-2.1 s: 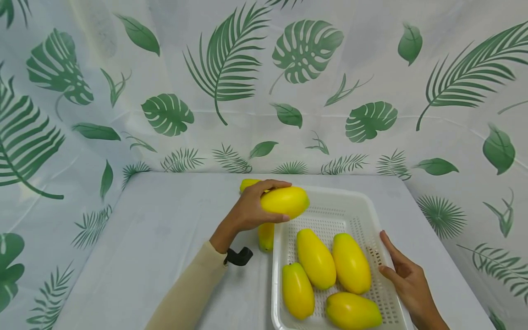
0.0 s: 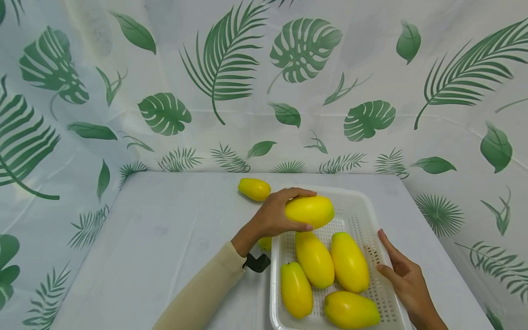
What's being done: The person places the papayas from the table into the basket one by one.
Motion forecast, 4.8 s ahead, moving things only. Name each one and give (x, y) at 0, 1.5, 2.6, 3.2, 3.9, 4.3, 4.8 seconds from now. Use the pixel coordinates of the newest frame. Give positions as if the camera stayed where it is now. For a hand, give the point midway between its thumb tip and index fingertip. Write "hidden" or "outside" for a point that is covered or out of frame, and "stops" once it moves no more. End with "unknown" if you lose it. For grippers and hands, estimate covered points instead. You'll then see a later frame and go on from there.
yellow papaya: (266, 242) (266, 242) (266, 242) (266, 242) (266, 242) (266, 230) (264, 228)
left hand: (323, 210) (295, 207) (280, 210) (280, 214) (280, 218) (281, 220) (282, 223)

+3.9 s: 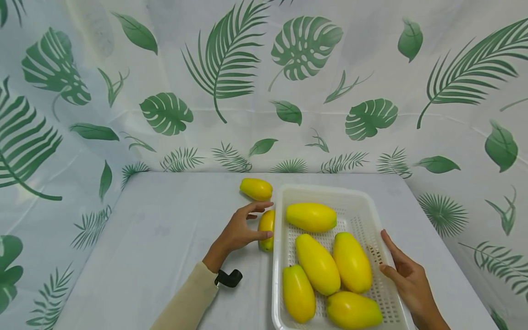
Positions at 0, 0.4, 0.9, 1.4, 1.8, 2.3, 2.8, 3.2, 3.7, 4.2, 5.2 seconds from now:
yellow papaya: (267, 230) (266, 229) (265, 228) (261, 226) (255, 221) (254, 217) (258, 212) (266, 210) (278, 211) (289, 217) (295, 228)
left hand: (281, 218) (283, 220) (284, 223) (278, 220) (271, 215) (269, 210) (273, 205) (281, 203) (294, 204) (306, 210) (313, 217)

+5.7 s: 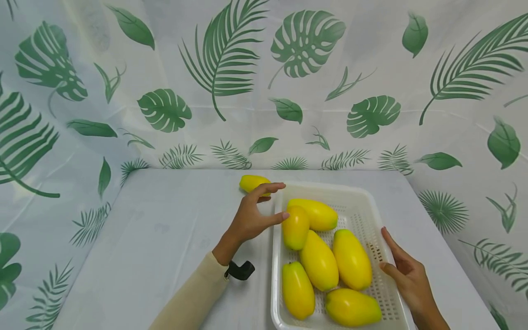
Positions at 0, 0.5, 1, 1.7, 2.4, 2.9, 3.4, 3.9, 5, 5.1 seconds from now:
yellow papaya: (256, 185) (256, 185) (256, 185) (256, 185) (258, 186) (258, 187) (258, 191) (253, 196) (260, 187) (262, 186)
left hand: (295, 200) (284, 190) (279, 187) (275, 184) (274, 184) (275, 186) (276, 192) (272, 195) (280, 186) (282, 185)

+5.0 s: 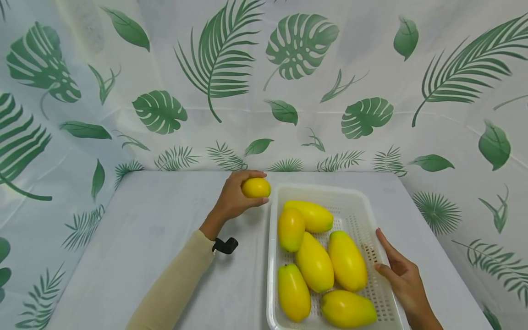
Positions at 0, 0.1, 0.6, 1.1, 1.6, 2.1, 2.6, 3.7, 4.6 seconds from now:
yellow papaya: (255, 188) (257, 187) (267, 189) (279, 195) (292, 199) (307, 204) (319, 202) (336, 204) (351, 214)
left hand: (275, 187) (278, 186) (288, 188) (301, 195) (313, 200) (327, 206) (340, 205) (356, 207) (369, 217)

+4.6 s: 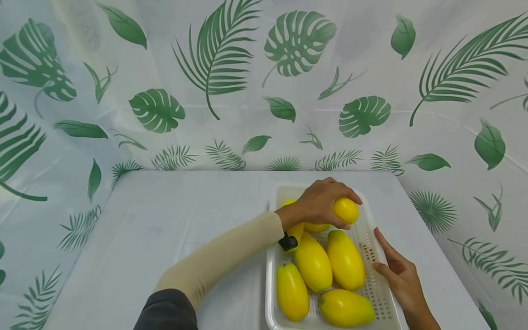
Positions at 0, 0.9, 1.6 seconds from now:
left hand: (362, 213) (363, 215) (347, 199)

